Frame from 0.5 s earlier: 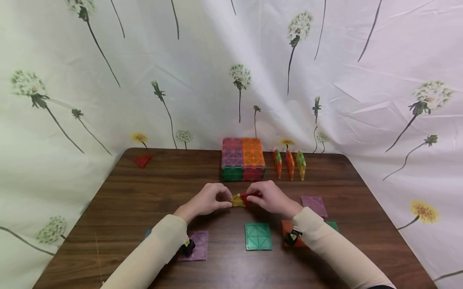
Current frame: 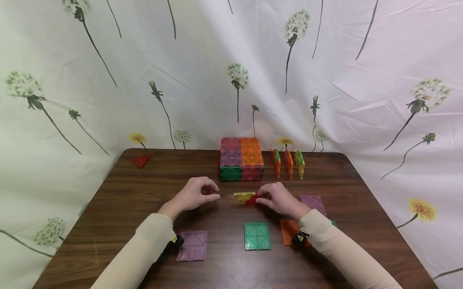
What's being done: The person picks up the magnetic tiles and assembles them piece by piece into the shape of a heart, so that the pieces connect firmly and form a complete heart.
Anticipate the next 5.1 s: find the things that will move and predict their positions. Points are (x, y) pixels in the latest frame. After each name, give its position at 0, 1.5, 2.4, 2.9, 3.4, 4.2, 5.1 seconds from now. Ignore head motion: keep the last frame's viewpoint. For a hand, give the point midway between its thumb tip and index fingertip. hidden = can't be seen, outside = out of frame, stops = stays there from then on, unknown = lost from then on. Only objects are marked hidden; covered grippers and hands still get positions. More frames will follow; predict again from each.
red triangle tile: (140, 161) (147, 168) (153, 174) (203, 187) (229, 204) (235, 202) (234, 201)
left hand: (209, 194) (138, 171) (149, 174) (192, 186) (219, 200) (224, 200) (215, 197)

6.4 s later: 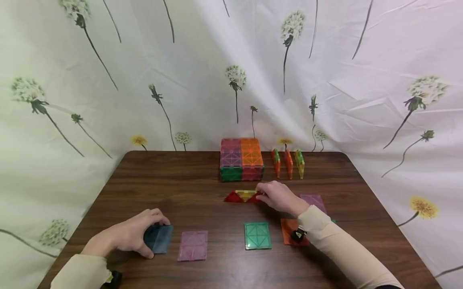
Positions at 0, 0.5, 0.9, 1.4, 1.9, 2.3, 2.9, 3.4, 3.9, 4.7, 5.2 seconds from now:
blue square tile: (158, 238) (179, 208) (209, 200) (222, 199) (225, 199) (224, 199) (222, 200) (221, 201) (220, 201) (221, 200) (222, 198)
orange and green tile trapezoid: (276, 163) (276, 163) (276, 163) (276, 163) (276, 163) (276, 163) (276, 163) (277, 161) (279, 162) (271, 174) (256, 201)
left hand: (155, 239) (174, 207) (203, 200) (217, 200) (220, 201) stops
right hand: (247, 197) (247, 198) (246, 196) (243, 196) (243, 193) (245, 190) (270, 165) (272, 162) (277, 161) (277, 178) (260, 200)

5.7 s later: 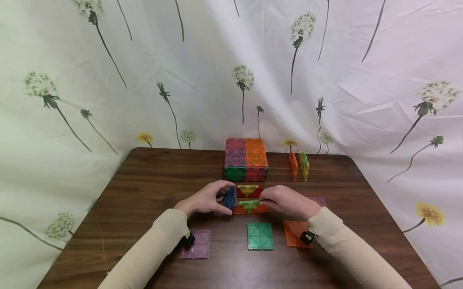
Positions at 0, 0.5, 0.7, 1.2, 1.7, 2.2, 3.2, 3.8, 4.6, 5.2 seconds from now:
purple square tile: (319, 201) (319, 201) (319, 201) (319, 201) (319, 201) (312, 205) (267, 197) (266, 196) (265, 198) (265, 199)
right hand: (250, 205) (249, 207) (248, 209) (250, 209) (289, 197) (300, 206) (258, 199) (255, 196) (253, 199) (257, 201)

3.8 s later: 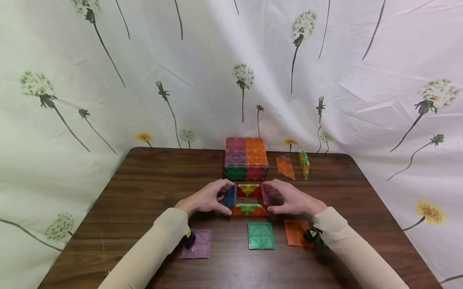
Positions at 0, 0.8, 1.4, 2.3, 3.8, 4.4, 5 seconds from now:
orange square tile: (297, 234) (297, 234) (297, 234) (297, 233) (278, 204) (260, 193) (250, 195)
right hand: (255, 196) (254, 199) (258, 201) (286, 235) (269, 203) (251, 193) (240, 193)

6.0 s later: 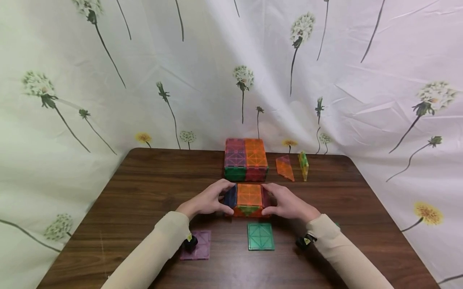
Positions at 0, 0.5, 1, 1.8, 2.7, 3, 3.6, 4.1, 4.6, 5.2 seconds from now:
yellow triangle tile: hidden hidden hidden (247, 184) (247, 178) (247, 178) (237, 180) (224, 176) (212, 164) (213, 156)
red triangle tile: hidden hidden hidden (257, 179) (257, 173) (257, 173) (247, 177) (236, 175) (223, 168) (218, 164)
red triangle tile: hidden hidden hidden (238, 180) (238, 173) (238, 173) (231, 169) (222, 163) (214, 154) (218, 149)
blue square tile: (230, 197) (230, 193) (231, 189) (229, 188) (230, 184) (230, 185) hidden hidden hidden hidden
purple square tile: (266, 197) (266, 193) (267, 189) (263, 187) hidden hidden (250, 188) (238, 188) (223, 181) (216, 176)
orange square tile: (250, 195) (249, 193) (250, 194) (248, 197) (248, 191) (248, 191) (236, 190) (220, 181) (204, 172) hidden
left hand: (227, 197) (226, 192) (228, 188) (228, 187) (229, 180) (230, 181) (231, 182) (221, 178) (204, 171) (202, 166)
right hand: (251, 197) (251, 193) (251, 187) (251, 182) (252, 171) (251, 172) (245, 175) (250, 168) (254, 165) (254, 174)

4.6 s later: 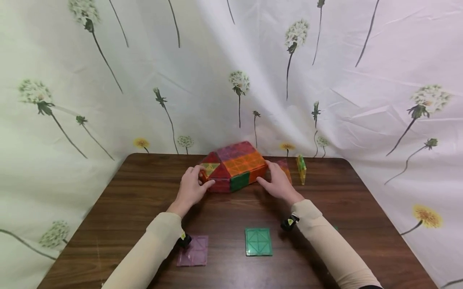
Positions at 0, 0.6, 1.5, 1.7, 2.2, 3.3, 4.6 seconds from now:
yellow triangle tile: (209, 169) (210, 160) stops
purple square tile: (221, 185) (213, 181) stops
orange and purple tile trapezoid: (285, 169) (285, 169) (280, 168) (280, 167) (278, 168) (280, 174) (292, 178)
purple square tile: (194, 250) (194, 250) (194, 250) (194, 250) (194, 250) (194, 250) (201, 230)
left hand: (201, 176) (200, 170) (196, 175) (195, 177) (193, 178) (196, 218) (200, 228)
right hand: (252, 169) (251, 178) (267, 171) (266, 175) (269, 173) (274, 179) (292, 178)

